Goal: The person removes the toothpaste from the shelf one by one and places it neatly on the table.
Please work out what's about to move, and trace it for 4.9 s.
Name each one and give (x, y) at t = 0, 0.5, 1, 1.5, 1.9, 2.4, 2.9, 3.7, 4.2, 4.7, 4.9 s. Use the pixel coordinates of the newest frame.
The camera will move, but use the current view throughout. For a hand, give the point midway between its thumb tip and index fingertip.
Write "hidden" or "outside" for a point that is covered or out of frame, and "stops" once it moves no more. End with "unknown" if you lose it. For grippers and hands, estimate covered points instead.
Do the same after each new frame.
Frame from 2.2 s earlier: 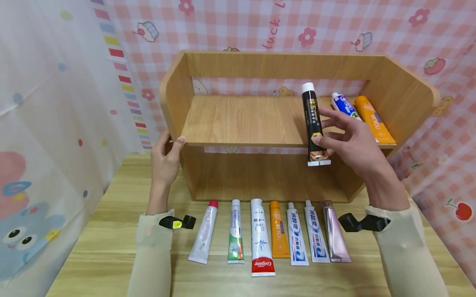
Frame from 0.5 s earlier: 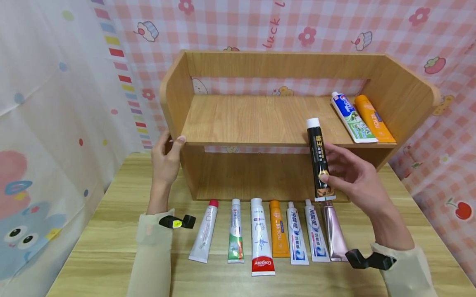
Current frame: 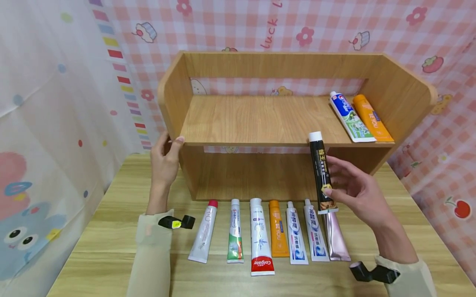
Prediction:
black toothpaste tube with white cap: (321, 172) (330, 181) (340, 192) (348, 202) (357, 210) (355, 227) (354, 236) stops
right hand: (321, 174) (328, 182) (338, 194) (344, 201) (352, 207) (350, 220) (348, 228) (351, 234) (352, 228) (348, 209) (348, 204)

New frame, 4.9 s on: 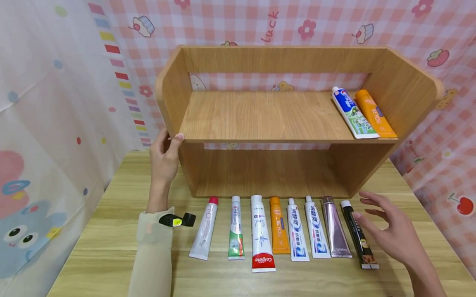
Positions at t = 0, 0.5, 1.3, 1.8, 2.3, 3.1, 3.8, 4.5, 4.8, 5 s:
blue and green Crest toothpaste tube: (353, 113) (353, 113) (353, 113) (353, 113) (353, 113) (350, 112) (340, 114) (339, 118) (342, 116) (342, 115)
right hand: (349, 201) (344, 189) (349, 155) (347, 137) (351, 116) (341, 100) (333, 105) (330, 111) (333, 110) (334, 109)

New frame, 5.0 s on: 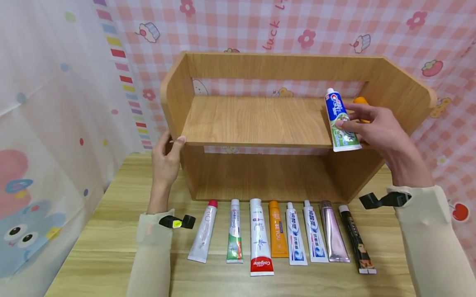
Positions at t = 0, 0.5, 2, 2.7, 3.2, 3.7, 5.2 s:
blue and green Crest toothpaste tube: (340, 120) (340, 121) (336, 159) (341, 174) (345, 187) (351, 198) (371, 231)
right hand: (333, 115) (334, 116) (334, 155) (339, 171) (342, 183) (346, 194) (363, 220)

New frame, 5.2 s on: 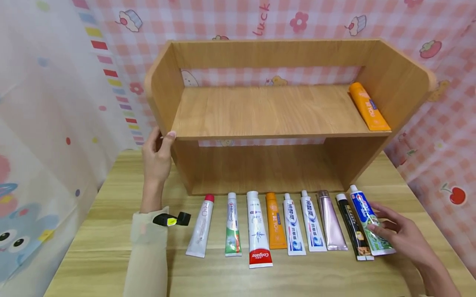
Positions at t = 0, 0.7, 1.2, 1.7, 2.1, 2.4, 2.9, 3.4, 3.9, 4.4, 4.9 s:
orange toothpaste tube: (368, 106) (368, 106) (368, 106) (368, 106) (368, 106) (368, 106) (368, 106) (368, 106) (368, 106) (360, 101) (360, 100)
right hand: (360, 210) (360, 215) (364, 213) (358, 197) (353, 186) (352, 176) (347, 155) (344, 133) (343, 120) stops

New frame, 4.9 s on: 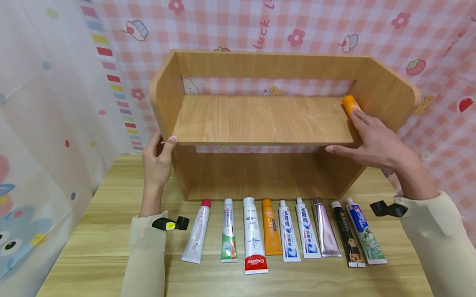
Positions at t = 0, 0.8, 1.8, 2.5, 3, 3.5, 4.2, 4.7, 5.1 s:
orange toothpaste tube: (353, 111) (354, 115) (355, 121) (355, 125) (355, 127) (357, 133) (369, 148) (381, 160) (375, 175)
right hand: (334, 130) (330, 127) (336, 141) (342, 140) (347, 141) (349, 150) (364, 164) (378, 175) (376, 190)

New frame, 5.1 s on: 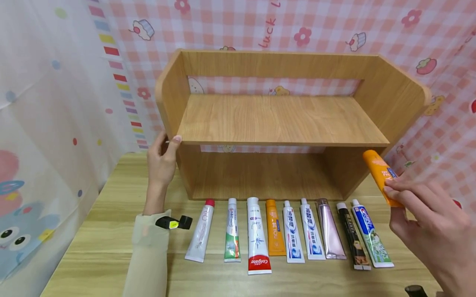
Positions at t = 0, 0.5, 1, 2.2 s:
orange toothpaste tube: (384, 177) (379, 185) (379, 194) (387, 216)
right hand: (384, 193) (379, 202) (382, 212) (387, 224)

